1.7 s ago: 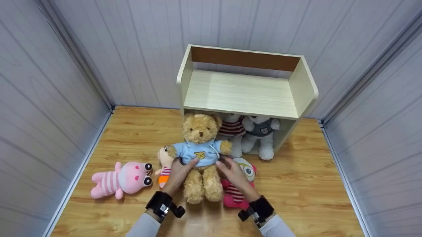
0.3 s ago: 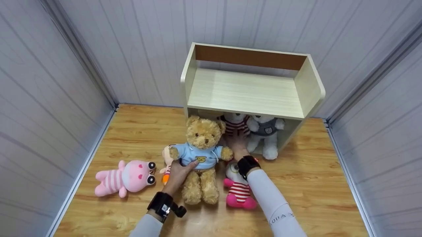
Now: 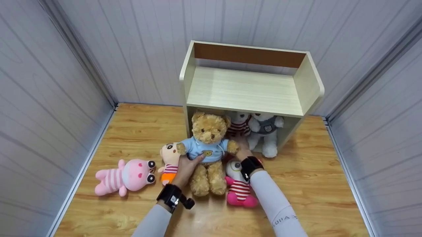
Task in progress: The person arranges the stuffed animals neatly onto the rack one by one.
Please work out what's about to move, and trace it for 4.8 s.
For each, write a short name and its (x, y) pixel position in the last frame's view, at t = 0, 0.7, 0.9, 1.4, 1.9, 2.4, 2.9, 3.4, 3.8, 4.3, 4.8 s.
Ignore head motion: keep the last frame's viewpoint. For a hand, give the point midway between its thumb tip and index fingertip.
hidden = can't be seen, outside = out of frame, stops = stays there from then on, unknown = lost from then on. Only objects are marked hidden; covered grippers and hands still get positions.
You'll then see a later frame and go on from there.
brown teddy bear in blue shirt: (208, 151) (212, 134) (212, 132) (211, 131) (211, 132) (209, 126) (210, 125) (207, 128) stops
left hand: (198, 149) (201, 128) (200, 127) (200, 131) (214, 142) (213, 131) (213, 131) (212, 140) (212, 141) (214, 153) (216, 161)

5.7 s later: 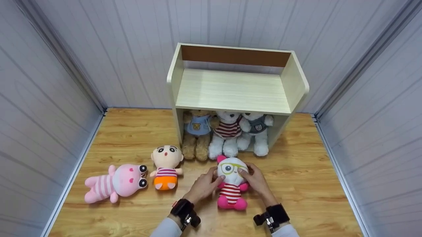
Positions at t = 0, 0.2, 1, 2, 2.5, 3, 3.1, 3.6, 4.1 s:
pink and white panda plush with glasses: (231, 183) (230, 181) (225, 170) (228, 167) (240, 158) (255, 138) (259, 133) (271, 101) (272, 83)
left hand: (220, 170) (221, 170) (213, 164) (215, 163) (211, 158) (205, 158) (204, 158) (201, 156) (198, 157)
right hand: (239, 165) (239, 164) (237, 164) (229, 171) (242, 161) (256, 141) (259, 135) (270, 107) (272, 91)

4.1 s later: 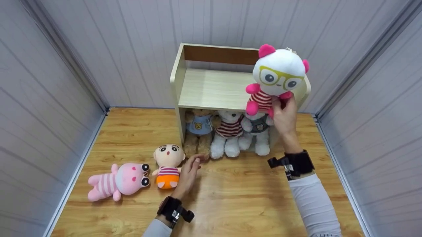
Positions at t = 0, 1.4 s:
pink and white panda plush with glasses: (274, 82) (273, 69)
right hand: (274, 91) (274, 77)

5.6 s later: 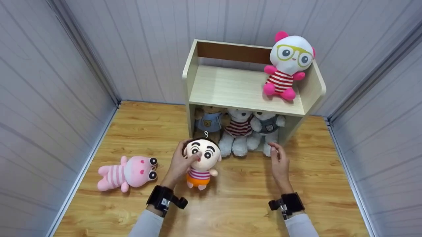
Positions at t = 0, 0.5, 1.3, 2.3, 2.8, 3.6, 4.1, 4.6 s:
boy doll with orange shorts: (201, 163) (217, 164) (234, 154) (228, 142) (231, 140) (249, 107) (254, 88) (246, 72)
left hand: (195, 145) (211, 149) (220, 154) (218, 154) (218, 152) (200, 150) (194, 153) (194, 153)
right hand: (268, 145) (242, 148) (244, 139) (233, 149) (234, 147) (251, 116) (256, 96) (253, 81)

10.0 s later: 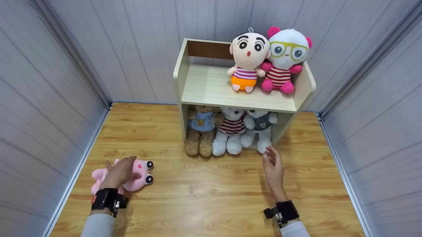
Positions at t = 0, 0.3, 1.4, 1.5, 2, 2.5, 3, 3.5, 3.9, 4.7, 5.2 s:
pink striped frog plush: (123, 177) (123, 178) (161, 163) (166, 163) (188, 160) (204, 158) (209, 154) (218, 146) (219, 143) (216, 90) (209, 61)
left hand: (136, 166) (136, 167) (160, 152) (164, 152) (182, 147) (196, 144) (200, 141) (204, 146) (210, 154) (206, 101) (196, 75)
right hand: (264, 150) (264, 150) (258, 149) (257, 148) (248, 148) (223, 156) (213, 158) (221, 152) (224, 147) (234, 149) (234, 150)

